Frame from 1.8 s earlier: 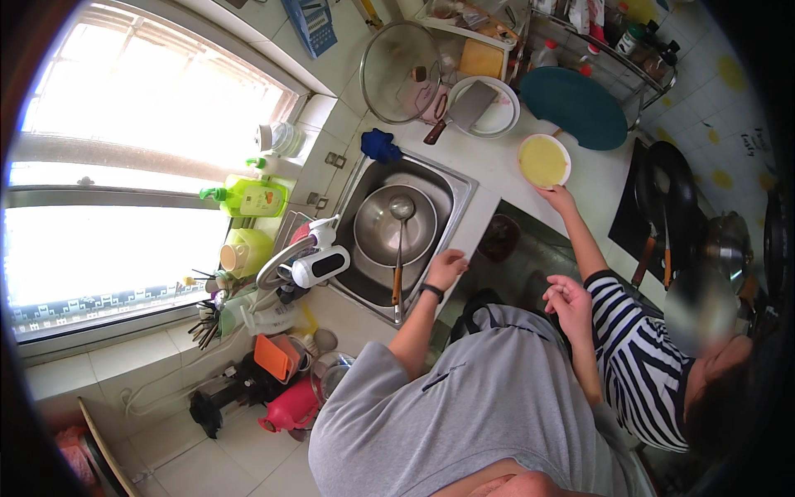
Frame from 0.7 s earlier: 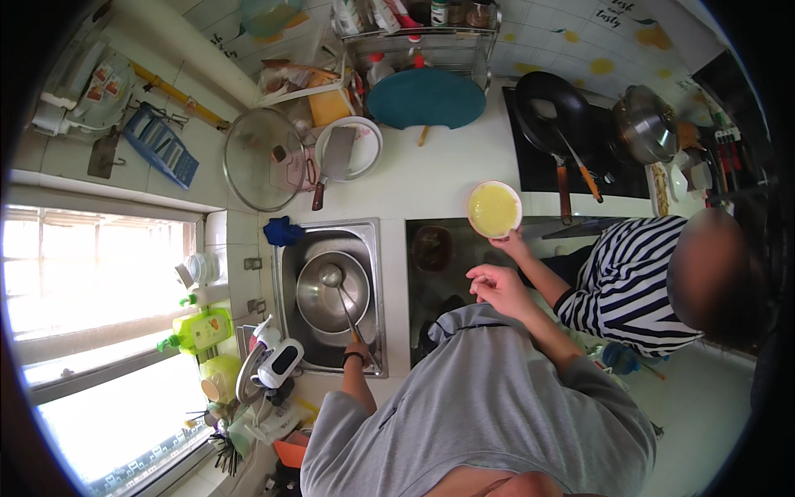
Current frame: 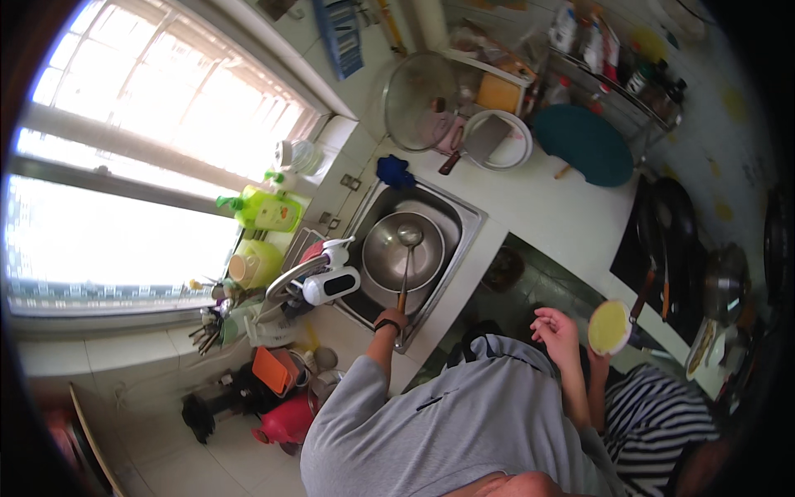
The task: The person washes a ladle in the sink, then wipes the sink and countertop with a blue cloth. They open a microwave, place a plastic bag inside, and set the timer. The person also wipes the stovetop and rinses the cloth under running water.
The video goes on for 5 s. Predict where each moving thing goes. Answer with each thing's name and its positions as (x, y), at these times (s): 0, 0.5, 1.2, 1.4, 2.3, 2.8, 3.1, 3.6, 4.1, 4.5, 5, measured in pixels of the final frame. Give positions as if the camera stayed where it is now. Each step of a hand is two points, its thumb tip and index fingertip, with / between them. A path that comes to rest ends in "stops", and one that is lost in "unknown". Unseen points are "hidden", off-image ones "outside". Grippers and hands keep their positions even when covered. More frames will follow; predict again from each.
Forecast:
small metal spoon: hidden hidden hidden hidden (491, 338) (635, 407) (617, 412) (643, 414) (669, 416) (692, 415) (692, 415)
left hand: (405, 316)/(398, 317) (365, 310)/(363, 312) (210, 331)/(206, 329) (212, 328)/(207, 324) (444, 310)/(445, 311) (496, 360)/(500, 348) (501, 341)/(508, 326) (484, 341)/(488, 325) (398, 321)/(389, 321) (398, 320)/(386, 321) (398, 312)/(388, 324)
right hand: (538, 323)/(536, 314) (521, 308)/(518, 298) (500, 305)/(496, 297) (502, 306)/(498, 298) (507, 352)/(506, 339) (613, 423)/(609, 423) (606, 435)/(609, 431) (614, 397)/(621, 394) (576, 376)/(579, 369) stops

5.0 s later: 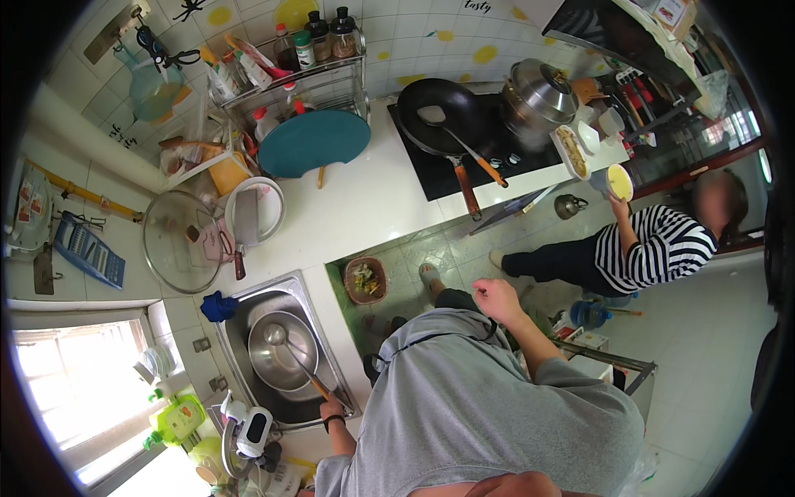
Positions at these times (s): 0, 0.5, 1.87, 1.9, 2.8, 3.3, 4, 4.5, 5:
left hand: (330, 391)/(337, 404) (321, 384)/(319, 389) (376, 328)/(373, 327) (381, 325)/(378, 324) (388, 352)/(384, 353) (391, 362)/(387, 363) (390, 357)/(385, 357) (400, 375)/(396, 376) (398, 371)/(394, 371)
right hand: (478, 292)/(475, 288) (479, 293)/(476, 287) (494, 271)/(489, 266) (494, 271)/(489, 266) (500, 282)/(497, 285) (500, 291)/(498, 294) (506, 295)/(503, 298) (505, 296)/(502, 299) (506, 289)/(504, 291)

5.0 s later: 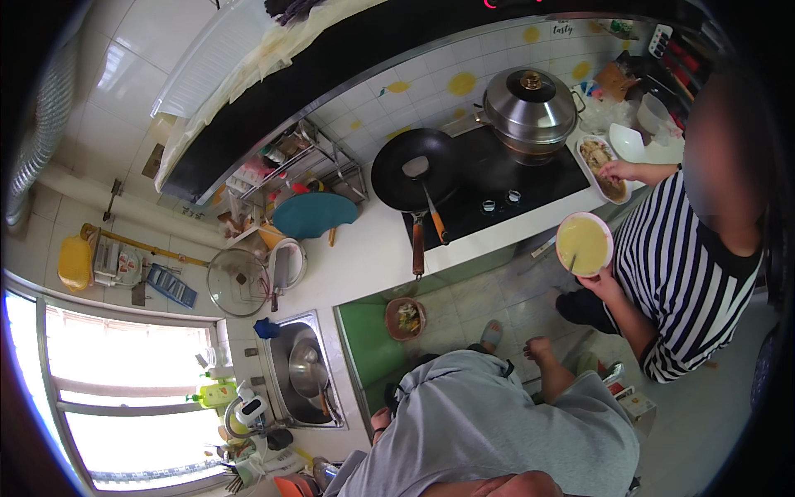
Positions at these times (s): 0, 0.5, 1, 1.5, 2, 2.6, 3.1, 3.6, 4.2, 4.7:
left hand: (389, 403)/(388, 403) (388, 402)/(387, 401) (391, 399)/(390, 399) (393, 398)/(392, 398) (393, 400)/(392, 400) (393, 400)/(392, 399) (386, 400)/(384, 399) (392, 344)/(393, 344) (416, 342)/(416, 342) (486, 310)/(483, 312)
right hand: (527, 342)/(525, 344) (523, 350)/(520, 353) (523, 340)/(520, 343) (522, 342)/(520, 345) (526, 342)/(523, 345) (523, 342)/(521, 345) (524, 346)/(520, 349) (533, 350)/(529, 351) (544, 380)/(540, 381) (602, 342)/(597, 342)

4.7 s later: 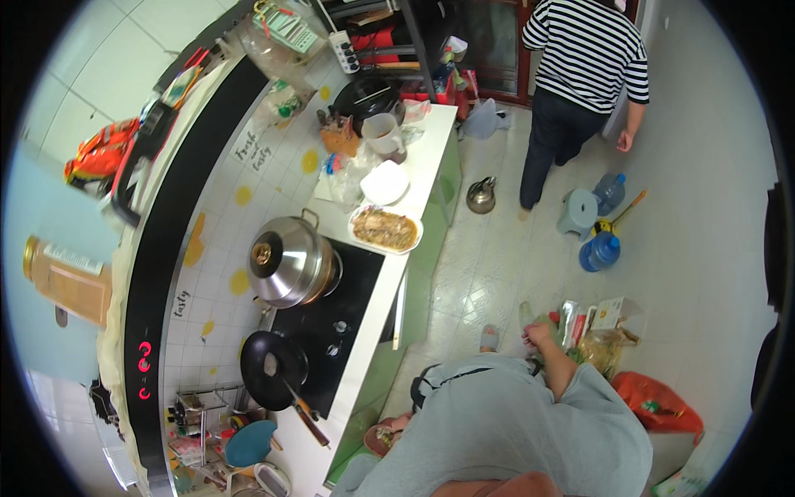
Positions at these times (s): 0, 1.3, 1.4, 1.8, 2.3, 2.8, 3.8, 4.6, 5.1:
left hand: (411, 404)/(412, 405) (457, 172)/(459, 174) (477, 189)/(476, 195) (523, 168)/(523, 175) (502, 131)/(499, 134) (488, 90)/(486, 91) outside outside outside
right hand: (525, 328)/(522, 331) (570, 169)/(568, 171) (566, 143)/(565, 146) (498, 30)/(495, 28) outside outside outside outside outside

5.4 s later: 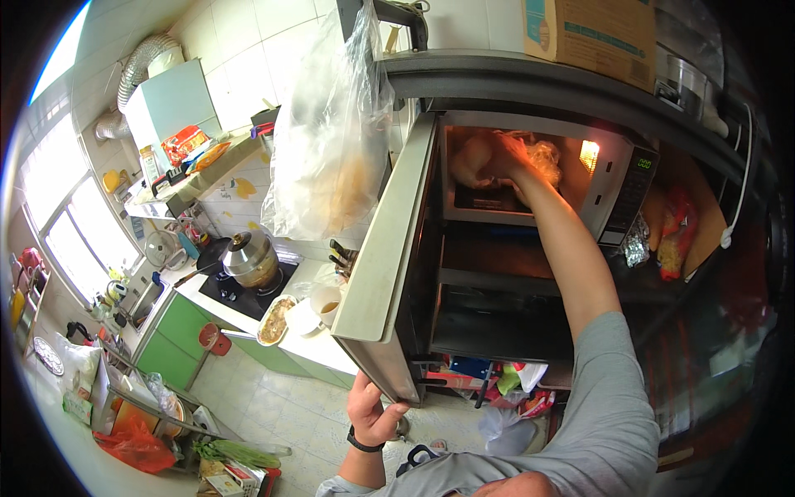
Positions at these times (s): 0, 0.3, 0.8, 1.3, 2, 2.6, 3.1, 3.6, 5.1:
black microwave door: (397, 261) (390, 257) (388, 257) (375, 259) stops
clear plastic bag of white buns: (478, 162) (471, 160) (476, 169) (501, 202) (555, 387) (551, 386) (540, 390) (534, 390) (533, 398)
left hand: (409, 405)/(399, 383) (410, 403)/(398, 382) (407, 400)/(395, 383) (442, 416)/(446, 397) (534, 386)/(537, 369) (532, 388)/(535, 373) (516, 396)/(523, 381) (497, 386)/(517, 376) (511, 378)/(524, 374)
right hand: (486, 171)/(483, 135) (480, 176)/(472, 147) (490, 169)/(484, 141) (517, 210)/(513, 168) (581, 409)/(584, 375) (569, 407)/(578, 376) (545, 408)/(565, 381) (554, 409)/(560, 371) (547, 402)/(555, 382)

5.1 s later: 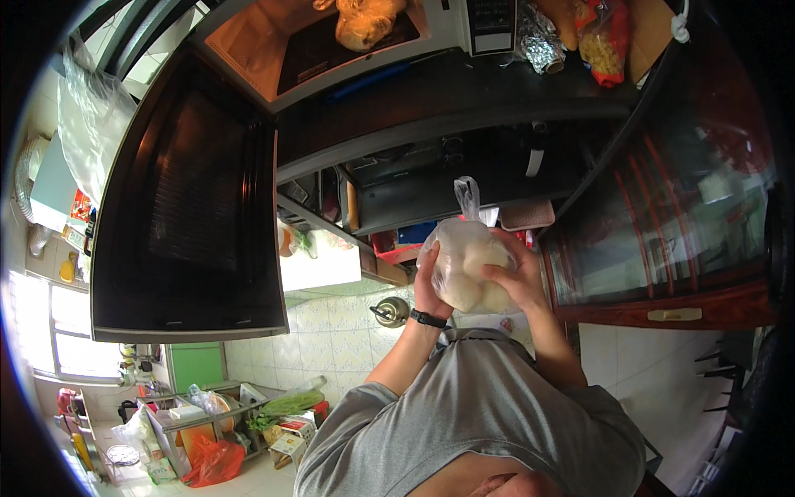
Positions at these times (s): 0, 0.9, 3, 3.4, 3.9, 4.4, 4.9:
black microwave door: (196, 205) (196, 205) (245, 191) (242, 187) (342, 76) (326, 28) (326, 28)
clear plastic bag of white buns: (470, 265) (455, 265) (494, 174) stops
small knotted plastic bag of food: (365, 20) (365, 20) (355, 18) (310, 34) outside hidden hidden
left hand: (434, 247)/(454, 237) (453, 298)/(443, 256) (282, 313)/(275, 286) (293, 311)/(286, 283) (425, 165)/(388, 120) (483, 146)/(469, 110) (464, 323)/(456, 312)
right hand: (482, 268)/(489, 239) (474, 265)/(478, 231) (336, 2)/outside (323, 18)/(327, 2) (556, 188)/(556, 179) (575, 106)/(572, 86) (495, 26)/(501, 10)

